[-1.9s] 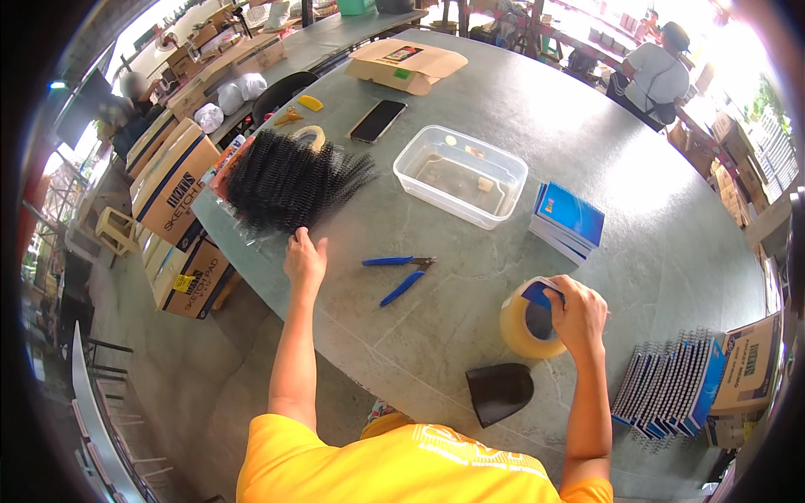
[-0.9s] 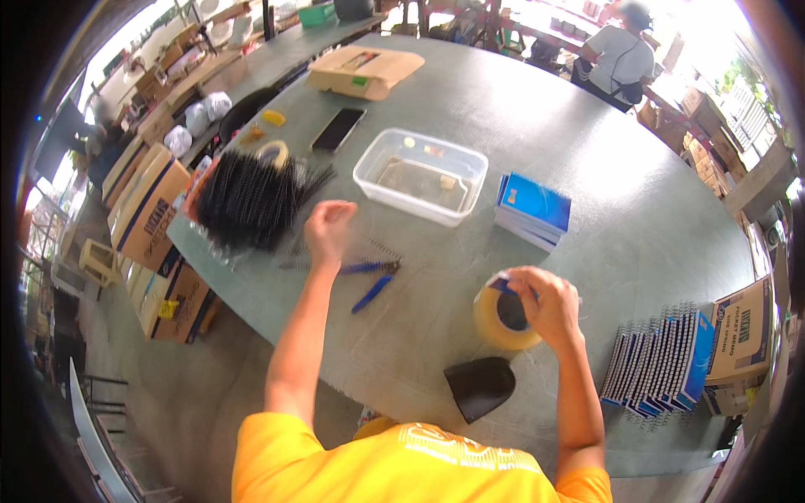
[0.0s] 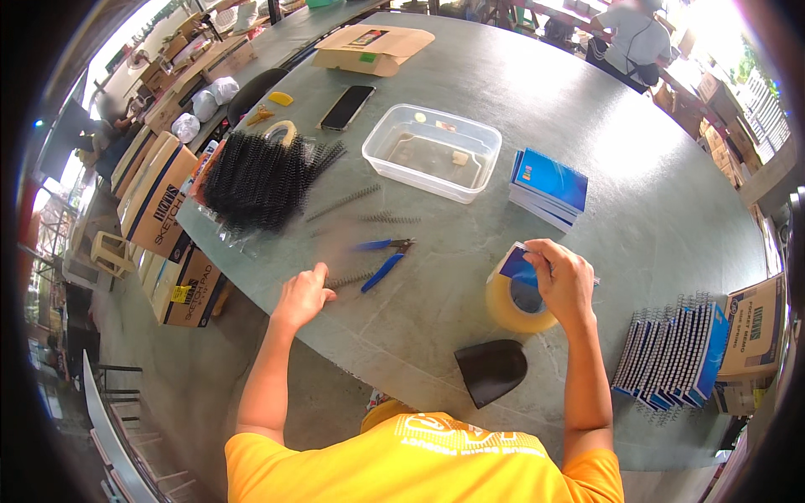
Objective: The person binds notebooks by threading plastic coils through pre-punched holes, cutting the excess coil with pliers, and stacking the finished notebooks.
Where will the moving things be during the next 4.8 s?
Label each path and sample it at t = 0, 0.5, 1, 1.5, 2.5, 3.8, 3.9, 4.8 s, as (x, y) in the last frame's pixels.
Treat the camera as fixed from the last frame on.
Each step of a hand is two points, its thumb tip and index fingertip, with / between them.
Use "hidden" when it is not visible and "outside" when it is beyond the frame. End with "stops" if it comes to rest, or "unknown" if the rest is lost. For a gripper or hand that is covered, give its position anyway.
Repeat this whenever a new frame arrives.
black curved rubber pad: (491, 370) (491, 370) (491, 370) (491, 370) (491, 370) (501, 237) (507, 265) (523, 295)
black plastic coil: (346, 280) (413, 208) (465, 230) (490, 251) (486, 251) (509, 251) (514, 256) (520, 228)
left hand: (326, 286)/(320, 277) (428, 212)/(428, 199) (470, 232)/(476, 213) (495, 264)/(495, 247) (486, 254)/(488, 245) (487, 262)/(510, 232) (485, 262)/(508, 232) (515, 265)/(543, 248)
right hand: (531, 257)/(530, 252) (533, 257)/(532, 251) (525, 263)/(526, 259) (524, 263)/(523, 256) (522, 275)/(518, 255) (549, 277)/(547, 267) (549, 277)/(547, 267) (554, 292)/(558, 273)

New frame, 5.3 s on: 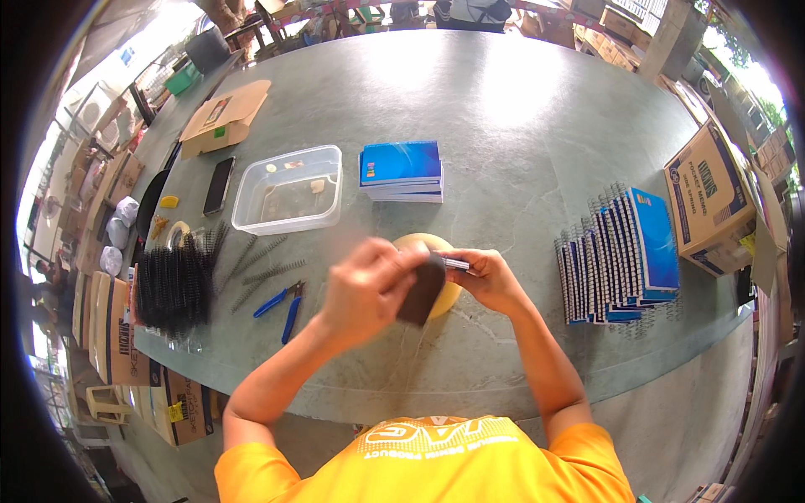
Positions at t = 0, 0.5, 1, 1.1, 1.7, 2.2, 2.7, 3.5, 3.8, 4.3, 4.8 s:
blue pocket notebook: (447, 264) (411, 267) (445, 268) (450, 266) (406, 269) (682, 204) (654, 238) stops
blue pocket notebook: (401, 161) (401, 161) (401, 161) (401, 161) (401, 161) (401, 161) (401, 161) (418, 176) (461, 239) (411, 258) (401, 256)
black curved rubber pad: (419, 288) (435, 348) (429, 351) stops
black plastic coil: (396, 257) (394, 257) (427, 260) (406, 260) (405, 261) (670, 197) (635, 237) stops
black plastic coil: (248, 294) (248, 294) (248, 294) (248, 294) (248, 294) (248, 294) (248, 294) (248, 294) (248, 294) (268, 254) (319, 253)
left hand: (396, 264)/(406, 239) (430, 329)/(439, 309) (435, 272)/(439, 249) (451, 276)/(454, 257) (452, 277)/(460, 269) (435, 238)/(425, 204) (425, 228)/(423, 217) (392, 199)/(398, 188) (388, 271)/(398, 260) (286, 255)/(275, 250) (324, 247)/(325, 234)
right hand: (442, 276)/(432, 256) (438, 276)/(428, 258) (449, 276)/(442, 265) (450, 277)/(444, 265) (446, 279)/(441, 269) (681, 262)/(680, 233) (646, 272)/(674, 246) (559, 245)/(576, 206) (461, 234)/(457, 226) (414, 262)/(410, 255) (380, 253)/(379, 245)

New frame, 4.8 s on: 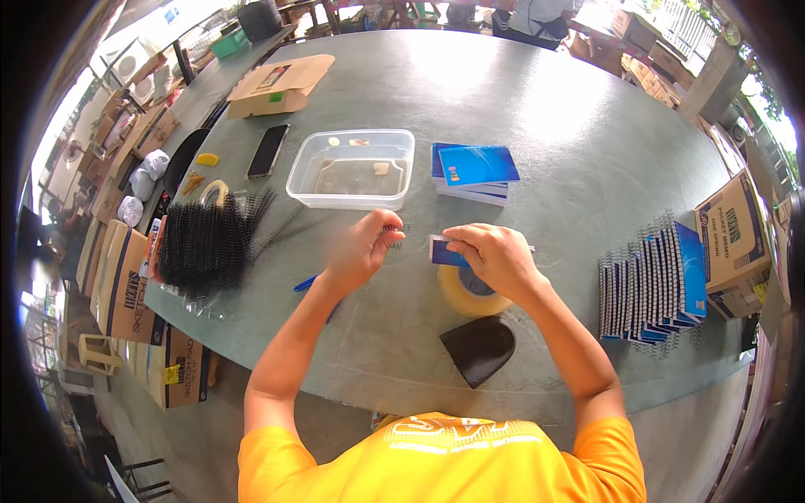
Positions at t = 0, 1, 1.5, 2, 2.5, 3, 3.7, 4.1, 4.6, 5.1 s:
blue pocket notebook: (472, 251) (476, 257) (481, 257) (477, 262) (471, 254) (486, 259) (490, 265) (497, 270) (506, 271) (497, 267)
black curved rubber pad: (478, 348) (478, 348) (478, 348) (478, 348) (432, 300) (441, 269) (449, 251) (491, 277) (499, 262) (489, 343)
black plastic coil: (387, 235) (420, 253) (412, 249) (404, 253) (425, 211) (444, 233) (467, 257) (462, 252) (472, 256) (481, 251)
left hand: (389, 230)/(393, 217) (419, 252)/(423, 241) (410, 257)/(411, 251) (459, 328)/(453, 309) (417, 284)/(418, 251) (425, 265)/(435, 240) (447, 247)/(459, 220) (468, 253)/(485, 226) (492, 253)/(504, 228) (492, 277)/(504, 254)
right hand: (451, 245)/(449, 237) (451, 255)/(443, 245) (435, 252)/(440, 240) (439, 257)/(436, 246) (499, 265)/(495, 246) (505, 260)/(501, 245) (500, 269)/(495, 257) (497, 276)/(491, 260) (498, 278)/(489, 259) (508, 271)/(502, 255)

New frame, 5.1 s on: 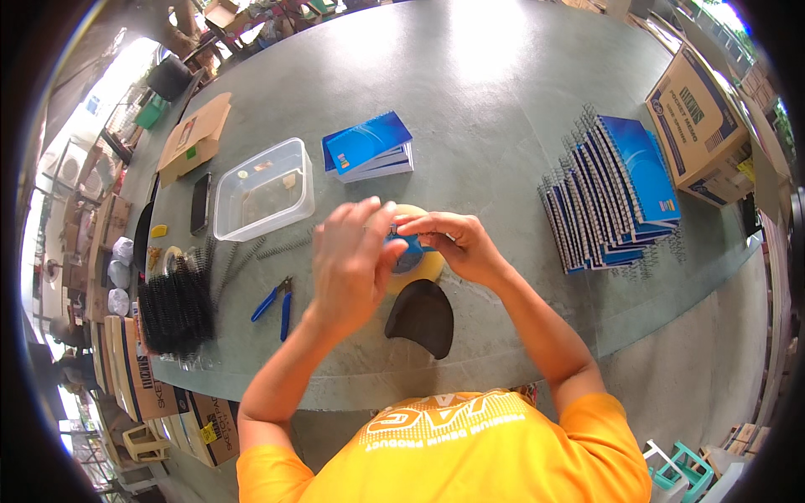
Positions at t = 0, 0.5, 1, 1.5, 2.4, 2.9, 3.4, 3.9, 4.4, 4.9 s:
blue pocket notebook: (402, 239) (415, 244) (404, 240) (394, 239) (676, 86) (651, 172) stops
blue pocket notebook: (369, 141) (369, 141) (369, 141) (369, 141) (369, 141) (369, 141) (455, 174) (405, 217) (397, 225) (400, 227)
black plastic coil: (384, 228) (402, 235) (390, 232) (383, 230) (710, 107) (612, 169) hidden hidden hidden hidden
black plastic coil: (284, 248) (284, 248) (284, 248) (284, 248) (284, 248) (284, 248) (284, 248) (293, 240) (316, 250) (320, 248)
left hand: (396, 252)/(395, 225) (419, 243)/(411, 224) (444, 240)/(447, 227) (441, 246)/(441, 233) (674, 101)/(679, 61) (495, 157)/(484, 90) (395, 217)/(405, 194) (312, 243)/(301, 235) (335, 253)/(329, 239) (335, 242)/(327, 237)
right hand: (416, 238)/(400, 226) (433, 240)/(430, 224) (439, 243)/(438, 228) (439, 240)/(434, 229) (707, 151)/(689, 125) (751, 231)/(751, 189) (458, 173)/(448, 166) (396, 220)/(397, 219) (359, 231)/(353, 218) (364, 233)/(356, 225)

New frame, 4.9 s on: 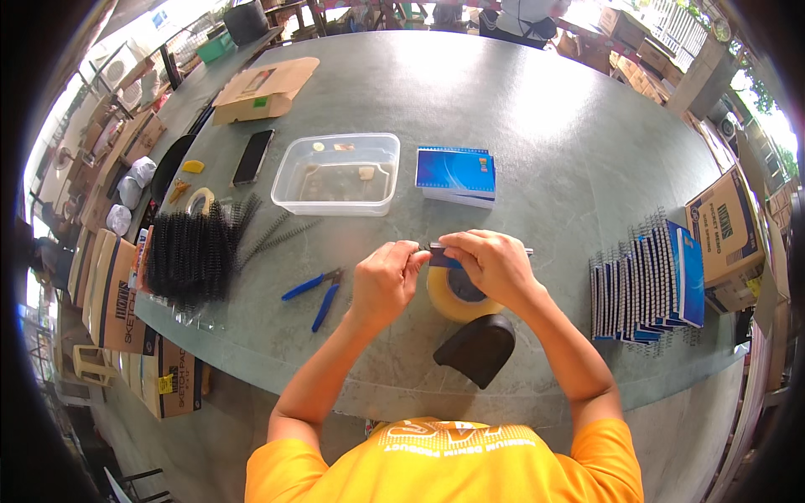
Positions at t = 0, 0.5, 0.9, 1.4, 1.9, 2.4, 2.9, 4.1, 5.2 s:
blue pocket notebook: (472, 257) (475, 255) (473, 256) (466, 257) (473, 263) (482, 261) (466, 264) (463, 267) (687, 265)
black curved rubber pad: (475, 348) (475, 348) (475, 348) (430, 293) (459, 313) (480, 294) (484, 328) (470, 351) (470, 351)
black plastic coil: (413, 253) (412, 251) (392, 245) (426, 250) (448, 252) (468, 249) (460, 252) (454, 261) (668, 263)
left hand: (421, 252)/(416, 243) (405, 259)/(407, 234) (438, 300)/(435, 274) (412, 268)/(422, 240) (442, 289)/(458, 269) (465, 273)/(482, 249) (479, 312)/(494, 292) (503, 276)/(514, 266) (600, 235)/(627, 233)
right hand: (453, 253)/(446, 243) (427, 255)/(433, 238) (431, 252)/(430, 237) (488, 256)/(481, 246) (494, 265)/(486, 257) (491, 272)/(483, 257) (492, 271)/(485, 256) (497, 278)/(494, 262) (627, 407)/(625, 383)

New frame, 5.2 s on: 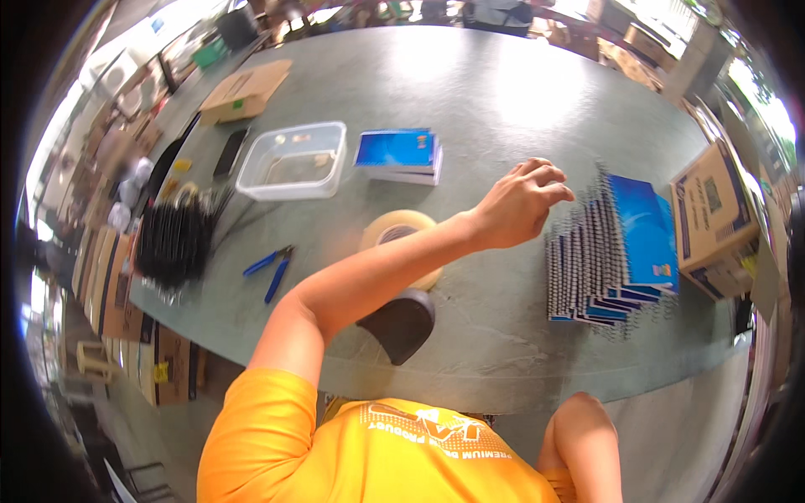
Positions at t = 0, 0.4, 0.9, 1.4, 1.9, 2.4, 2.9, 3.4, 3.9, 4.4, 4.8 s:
blue pocket notebook: (394, 150) (394, 150) (394, 150) (394, 150) (394, 150) (412, 169) (397, 251) (405, 247) (398, 246) (405, 232) (401, 233)
black plastic coil: (245, 222) (245, 222) (245, 222) (245, 222) (246, 220) (247, 218) (248, 216) (200, 210) (402, 451) (273, 259) (321, 232)
left hand: (539, 203)/(570, 198) (410, 183)/(426, 177) (386, 186)/(399, 180) (391, 198)/(403, 193) (372, 182)/(387, 156) (369, 188)/(385, 169) (276, 215)/(272, 210) (271, 235)/(302, 232) (210, 500)/(303, 487) (333, 231)/(356, 239) (351, 245)/(356, 238)
right hand: (559, 395)/(555, 364) (515, 334)/(513, 314) (511, 321)/(512, 306) (514, 327)/(517, 313) (515, 336)/(520, 323) (469, 321)/(478, 304) (405, 246)/(409, 240) (411, 243)/(417, 238) (401, 243)/(406, 235) (409, 233)/(411, 228) (395, 234)/(394, 222)

